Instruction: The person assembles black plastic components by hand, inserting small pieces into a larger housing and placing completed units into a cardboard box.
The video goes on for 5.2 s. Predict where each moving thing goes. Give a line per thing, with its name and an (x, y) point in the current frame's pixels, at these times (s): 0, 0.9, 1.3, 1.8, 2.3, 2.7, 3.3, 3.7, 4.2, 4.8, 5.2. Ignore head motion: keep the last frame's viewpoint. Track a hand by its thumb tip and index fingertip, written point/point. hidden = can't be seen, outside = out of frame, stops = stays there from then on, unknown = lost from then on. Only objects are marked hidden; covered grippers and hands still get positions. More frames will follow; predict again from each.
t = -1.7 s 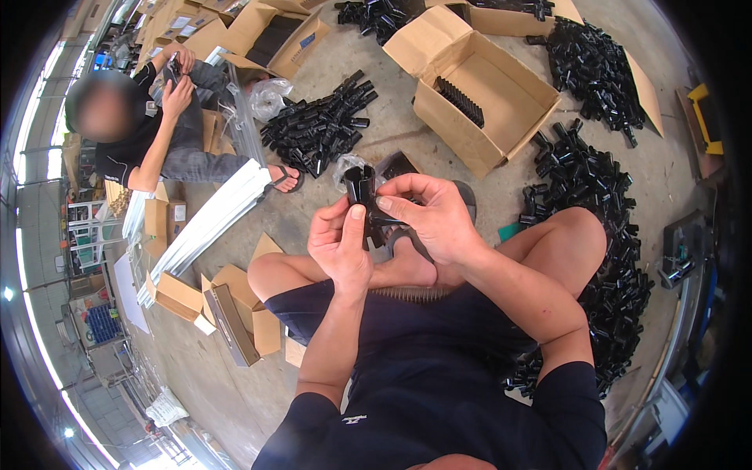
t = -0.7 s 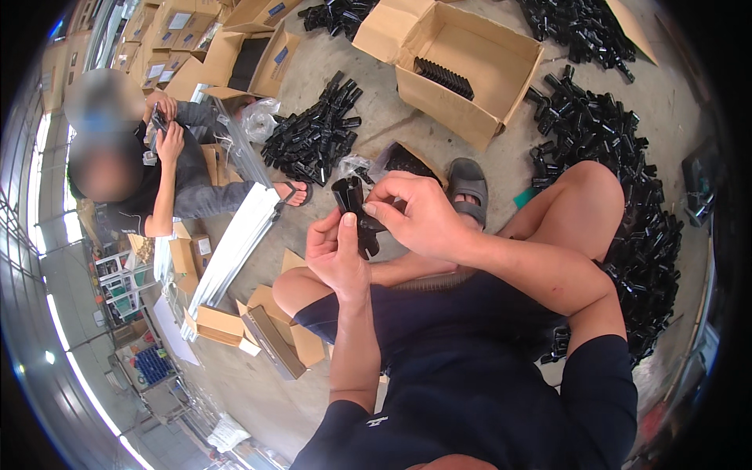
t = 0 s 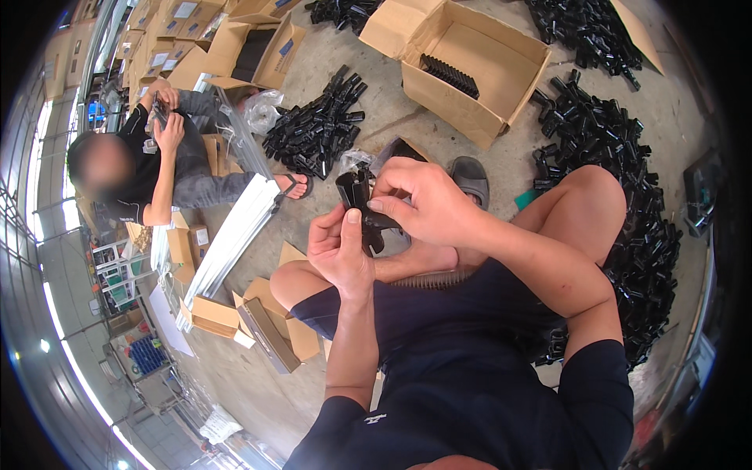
black pipe joint assembly: (361, 209) (357, 208) (357, 207) (356, 204) (350, 207) (353, 202) (397, 169) (665, 283) hidden hidden hidden
left hand: (350, 213)/(343, 207) (342, 213)/(337, 203) (341, 210)/(336, 201) (343, 209)/(336, 203) (328, 210)/(323, 205) (334, 209)/(328, 202) (338, 192)/(345, 170) (414, 182)/(428, 172) (443, 291)/(444, 292) (448, 339)/(448, 332) (403, 333)/(403, 330)
right hand: (378, 206)/(385, 201) (376, 203)/(380, 190) (374, 203)/(377, 190) (374, 203)/(378, 193) (368, 220)/(361, 197) (371, 209)/(364, 184) (404, 182)/(407, 144) (672, 300)/(674, 293) (492, 396)/(493, 384) (508, 404)/(522, 404) (516, 396)/(528, 393)

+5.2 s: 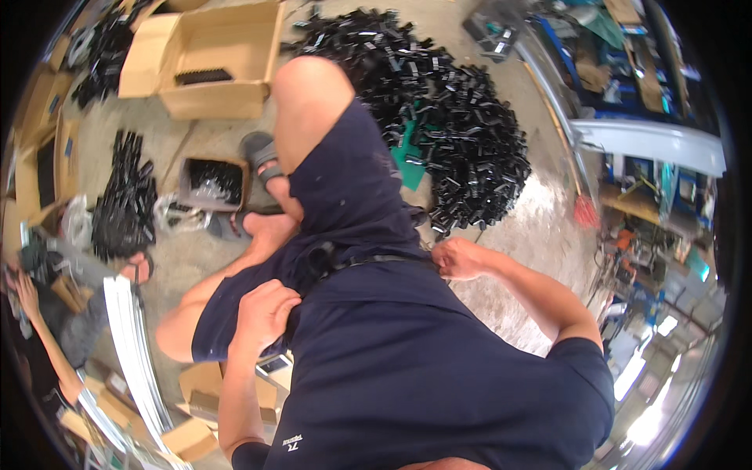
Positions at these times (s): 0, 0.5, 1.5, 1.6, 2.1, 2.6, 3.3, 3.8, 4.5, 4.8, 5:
left hand: (297, 300)/(295, 298) (361, 358)/(362, 352) (366, 351)/(369, 346) (350, 360)/(356, 357) (339, 356)/(341, 360) (334, 350)/(355, 321) (309, 380)/(334, 343) (232, 358)/(257, 348) (164, 205)/(175, 205) (160, 142)/(162, 129) (175, 214)/(181, 213)
right hand: (441, 275)/(448, 265) (452, 281)/(447, 280) (377, 237)/(369, 236) (403, 229)/(399, 229) (468, 189)/(467, 190) (462, 197)/(467, 202) (335, 261)/(330, 254) (365, 205)/(362, 196) (221, 123)/(226, 124) (227, 93)/(231, 96) (224, 182)/(228, 185)

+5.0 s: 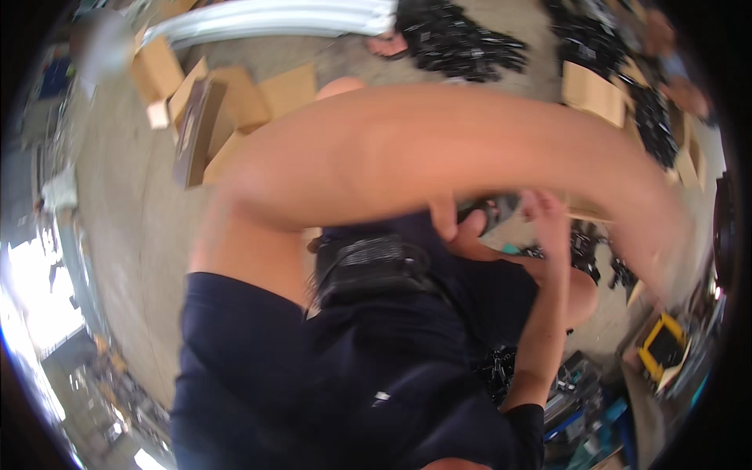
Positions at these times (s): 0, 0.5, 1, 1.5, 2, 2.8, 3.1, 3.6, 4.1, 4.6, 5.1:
small cardboard box of black screws: (496, 159) (496, 159) (496, 159) (496, 159) (497, 159) (507, 163) (510, 164) (501, 159) (501, 160) (497, 158) (497, 154)
left hand: (611, 264)/(591, 241) (383, 222)/(377, 234) (440, 78)/(437, 86) (435, 75)/(421, 75) (451, 78)/(440, 76) (425, 108)/(414, 104) (429, 109)/(416, 105) (420, 117)/(405, 117) (417, 108)/(415, 111) (387, 95)/(361, 85) (440, 140)/(415, 135)
right hand: (524, 195)/(517, 195) (436, 299)/(436, 296) (558, 233)/(556, 227) (523, 143)/(524, 146) (506, 165)/(513, 163) (514, 197)/(518, 198) (513, 193)/(519, 189) (510, 197)/(515, 198) (502, 203)/(508, 205) (498, 202)/(504, 201) (494, 192)/(503, 194)

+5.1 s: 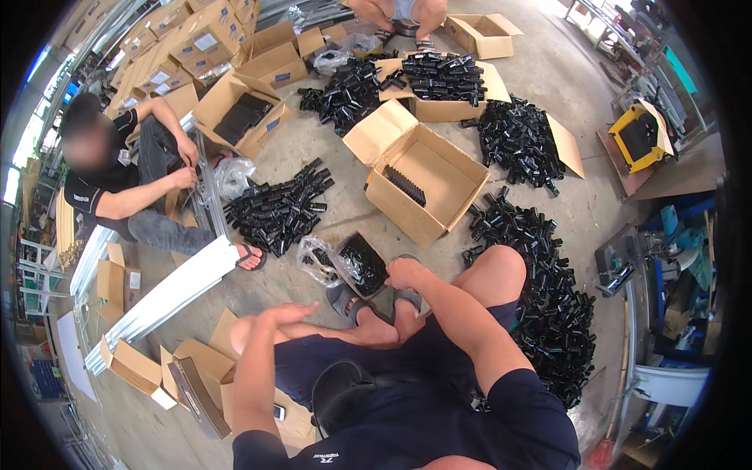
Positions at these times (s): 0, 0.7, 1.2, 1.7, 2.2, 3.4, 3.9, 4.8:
left hand: (316, 305)/(309, 312) (267, 308)/(268, 305) (366, 378)/(367, 371) (359, 401)/(363, 386) (332, 459)/(336, 445) (324, 235)/(327, 239) (323, 224)/(323, 229) (359, 245)/(364, 242)
right hand: (387, 285)/(395, 276) (386, 286)/(393, 276) (470, 380)/(479, 386) (472, 435)/(465, 431) (439, 396)/(440, 390) (382, 278)/(389, 277) (376, 272)/(375, 268) (361, 253)/(362, 242)

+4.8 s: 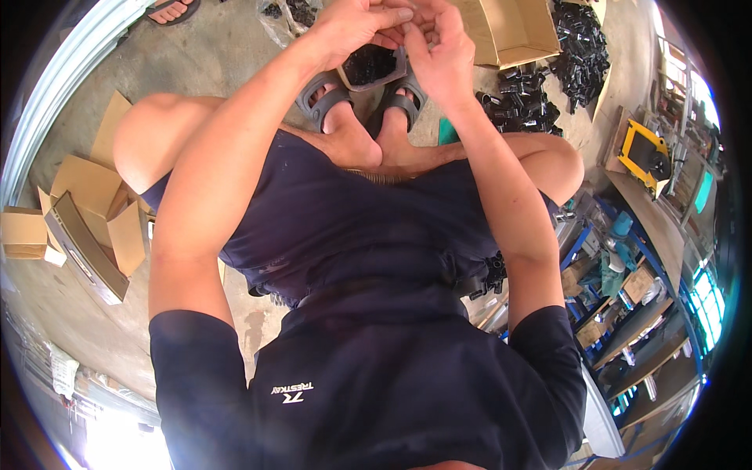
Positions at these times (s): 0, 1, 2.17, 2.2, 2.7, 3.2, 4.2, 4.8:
small cardboard box of black screws: (371, 61) (371, 61) (359, 43) (362, 41) stops
left hand: (410, 10)/(414, 11) (367, 11)/(372, 3) (213, 15)/(194, 17) (209, 18)/(188, 21) (224, 21)/(199, 24) stops
right hand: (412, 24)/(423, 9) (361, 37)/(367, 23) (410, 48)/(407, 33) (411, 32)/(408, 19) unknown

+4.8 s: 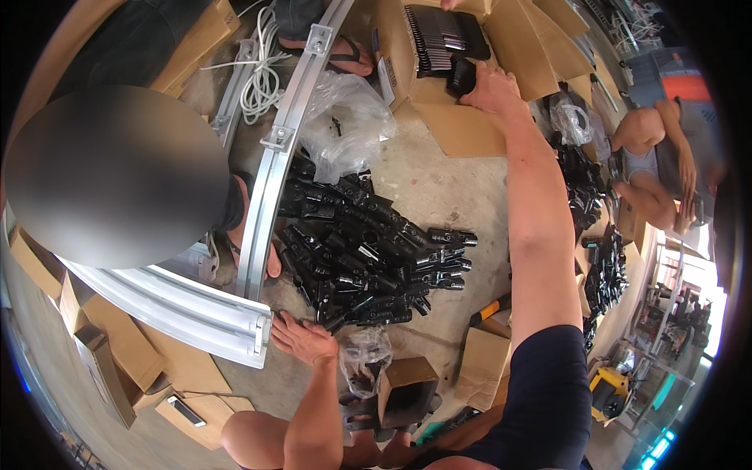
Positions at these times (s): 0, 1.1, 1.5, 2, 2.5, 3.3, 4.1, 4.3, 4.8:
small cardboard box of black screws: (407, 391) (407, 391) (407, 391) (407, 391) (404, 392) (394, 380) (416, 409) stops
stack of black joint halves: (462, 78) (451, 321) (448, 334) stops
black joint half: hidden hidden hidden hidden hidden hidden (474, 409) (479, 396) (449, 401)
left hand: (305, 321)/(282, 310) (298, 311)/(275, 302) (290, 303)/(271, 289) (189, 409)/(190, 399) outside (513, 394)/(505, 381) (461, 408)/(484, 396) (486, 405)/(479, 390) (475, 391)/(466, 377)
right hand: (466, 102)/(482, 68) (436, 338)/(469, 322) (432, 355)/(463, 339) (444, 384)/(444, 377) (435, 377)/(436, 371) (433, 348)/(435, 345) (492, 409)/(483, 407) (513, 344)/(510, 342) (479, 349)/(478, 345)

